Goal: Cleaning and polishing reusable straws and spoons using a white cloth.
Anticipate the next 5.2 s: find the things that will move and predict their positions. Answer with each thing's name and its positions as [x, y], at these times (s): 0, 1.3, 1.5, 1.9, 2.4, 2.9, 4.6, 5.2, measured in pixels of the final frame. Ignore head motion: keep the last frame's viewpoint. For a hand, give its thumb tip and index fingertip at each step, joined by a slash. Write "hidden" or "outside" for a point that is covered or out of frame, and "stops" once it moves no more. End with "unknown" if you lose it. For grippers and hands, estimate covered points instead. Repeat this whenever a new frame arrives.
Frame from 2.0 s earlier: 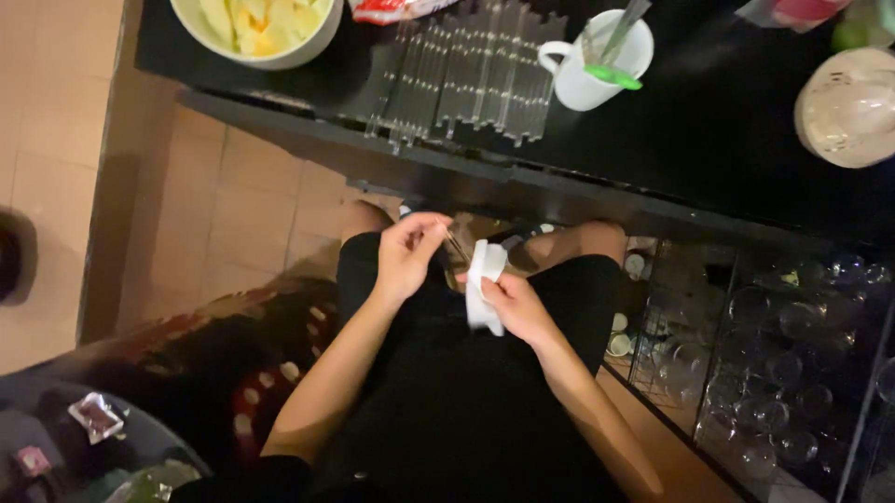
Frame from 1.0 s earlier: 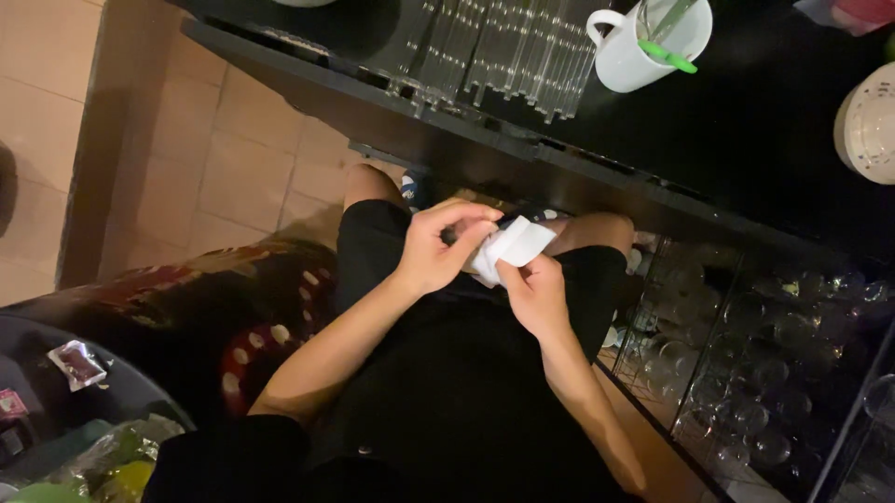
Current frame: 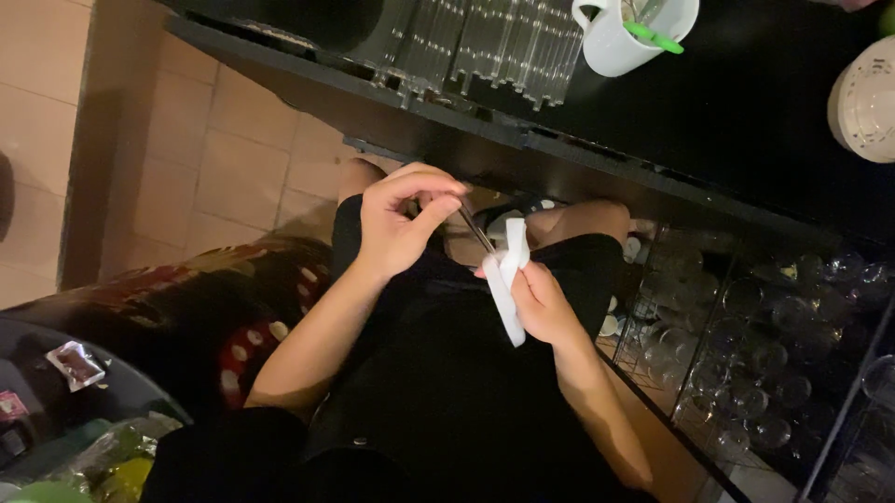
white cloth: [508, 279] [502, 282] [500, 288] [507, 272] [499, 262] [561, 233] [538, 229] [479, 262]
clear reusable straw: [478, 233] [464, 231] [486, 250] [477, 235] [423, 148] [354, 36] hidden hidden
left hand: [456, 201]/[458, 192] [432, 185]/[432, 174] [467, 225]/[475, 217] [462, 210]/[460, 198] [478, 242]/[483, 231] [340, 93]/[332, 88] unknown
right hand: [508, 269]/[485, 267] [503, 277]/[477, 281] [501, 275]/[473, 276] [510, 272]/[482, 273] [497, 258]/[474, 256] [583, 230]/[568, 210] [554, 225]/[536, 205] [480, 267]/[476, 269]

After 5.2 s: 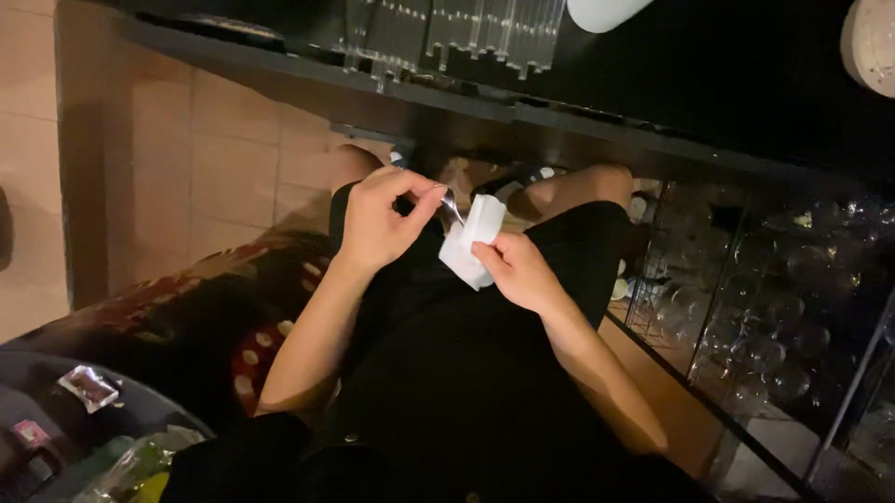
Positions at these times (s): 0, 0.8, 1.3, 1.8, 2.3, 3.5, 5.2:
white cloth: [473, 240] [480, 242] [530, 203] [558, 197] [530, 200] [546, 197] [570, 204]
small metal spoon: [454, 211] [480, 221] [493, 239] [518, 233] [502, 231] hidden [594, 72]
left hand: [444, 194]/[436, 193] [469, 203]/[463, 200] [503, 253]/[479, 258] [508, 257]/[494, 257] [499, 245]/[487, 252] [517, 236]/[503, 235] unknown
right hand: [474, 245]/[470, 248] [484, 247]/[476, 252] [536, 209]/[524, 198] [557, 192]/[556, 183] [519, 207]/[513, 193] [529, 207]/[527, 193] [589, 200]/[574, 185]

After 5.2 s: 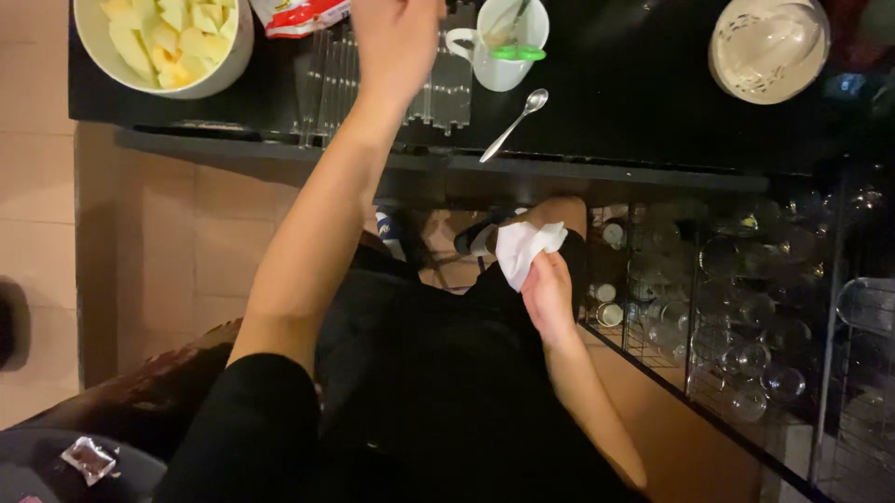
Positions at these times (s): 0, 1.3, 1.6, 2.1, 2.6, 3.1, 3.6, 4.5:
white cloth: [524, 250] [471, 245] [493, 238] [475, 235] [493, 243] [484, 238] [490, 229] [482, 242]
larger metal spoon: hidden [445, 267] [466, 251] [449, 266] [465, 258] stops
right hand: [540, 244]/[526, 233] [470, 252]/[460, 251] [488, 241]/[483, 232] [470, 244]/[465, 239] [490, 236]/[483, 232] [489, 236]/[486, 223] [485, 238]/[484, 243] [487, 241]/[481, 238]

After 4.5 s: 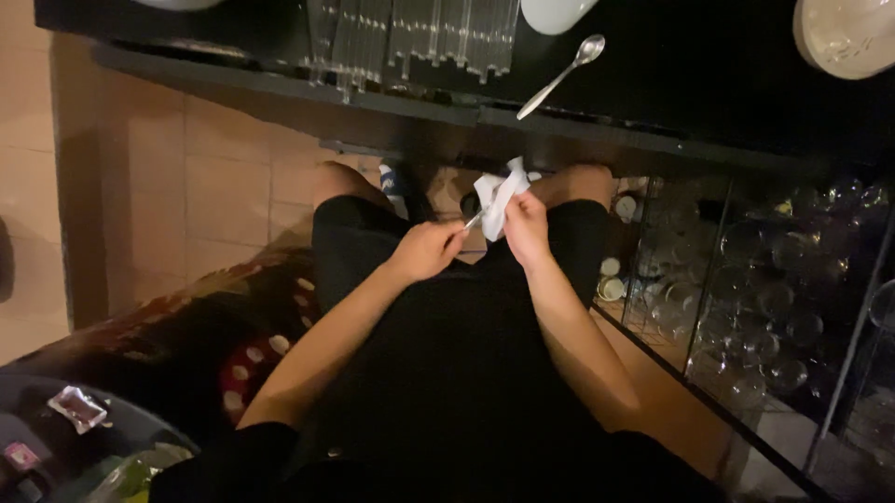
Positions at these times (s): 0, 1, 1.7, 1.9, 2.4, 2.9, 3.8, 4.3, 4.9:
white cloth: [499, 197] [487, 205] [514, 195] [523, 197] [521, 198] [515, 197] [518, 199] [518, 206] [485, 207]
right hand: [504, 196]/[499, 193] [487, 212]/[480, 205] [516, 194]/[512, 189] [516, 196]/[514, 191] [520, 196]/[518, 189] [523, 195]/[520, 189] [507, 203]/[509, 199] [512, 199]/[509, 199] [485, 213]/[478, 207]

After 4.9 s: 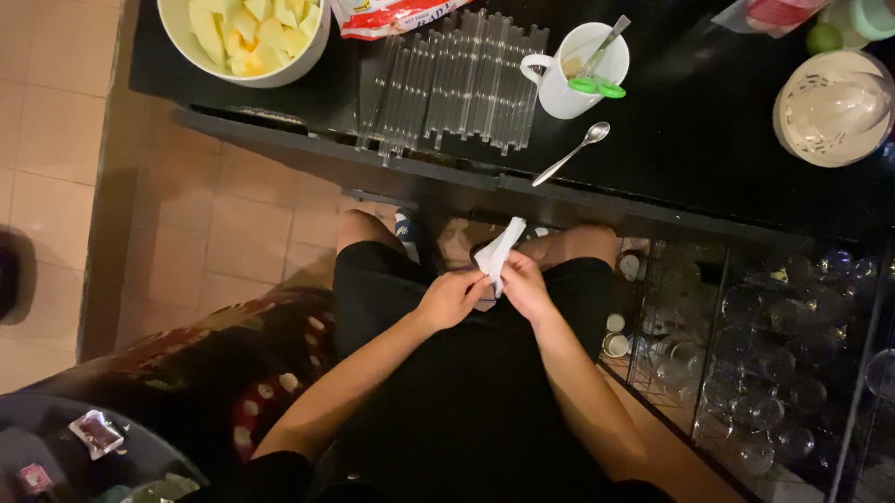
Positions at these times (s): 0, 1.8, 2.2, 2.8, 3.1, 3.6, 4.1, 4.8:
white cloth: [498, 253] [539, 243] [541, 239] [480, 271] [482, 269] [480, 267] [485, 265] [488, 267]
larger metal spoon: [488, 278] [603, 160] stops
metal fork: [601, 49] [596, 21] [532, 138] [472, 249] [467, 253] [470, 255] [480, 256] [494, 254]
left hand: [488, 284]/[490, 283] [617, 28]/[607, 10] unknown
right hand: [498, 259]/[492, 253] [544, 241]/[532, 236] [545, 240]/[531, 233] [482, 280]/[475, 282] [483, 278]/[479, 275] [480, 278]/[477, 274] [481, 277]/[477, 271] [484, 272]/[479, 266]

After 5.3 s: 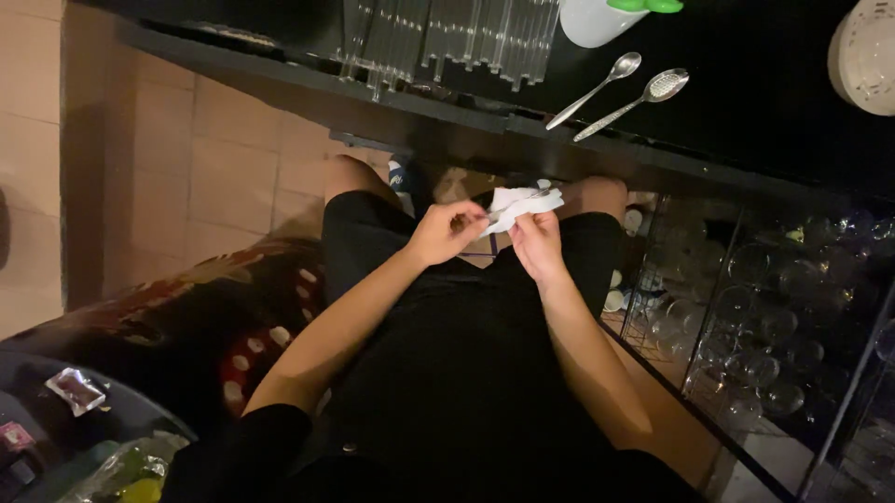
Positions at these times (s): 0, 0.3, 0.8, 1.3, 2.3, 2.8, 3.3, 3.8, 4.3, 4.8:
white cloth: [522, 207] [535, 200] [531, 208] [563, 197] [519, 207] [493, 227] [561, 227] [574, 222] [561, 224] [551, 201]
metal fork: [506, 208] [502, 218] [508, 223] [526, 223] [491, 230] [525, 176] [576, 96] [601, 60] [587, 60] [574, 60]
green-handled scissors: [642, 4] [642, 4] [642, 4] [642, 4] [642, 4] [642, 4] [642, 4] [642, 4] [631, 4] [507, 202]
left hand: [483, 224]/[481, 219] [487, 230]/[482, 227] [490, 235]/[488, 232] [510, 249]/[507, 248] [490, 233]/[491, 221] [498, 195]/[497, 193] [547, 106]/[554, 84] [562, 105]/[604, 67] outside/[609, 30] [479, 203]/[498, 196]
right hand: [517, 208]/[514, 196] [532, 202]/[531, 196] [535, 209]/[533, 202] [558, 201]/[549, 203] [507, 220]/[502, 215] [497, 241]/[490, 238] [566, 231]/[553, 225] [584, 235]/[569, 221] [573, 231]/[557, 221] [553, 214]/[543, 203]

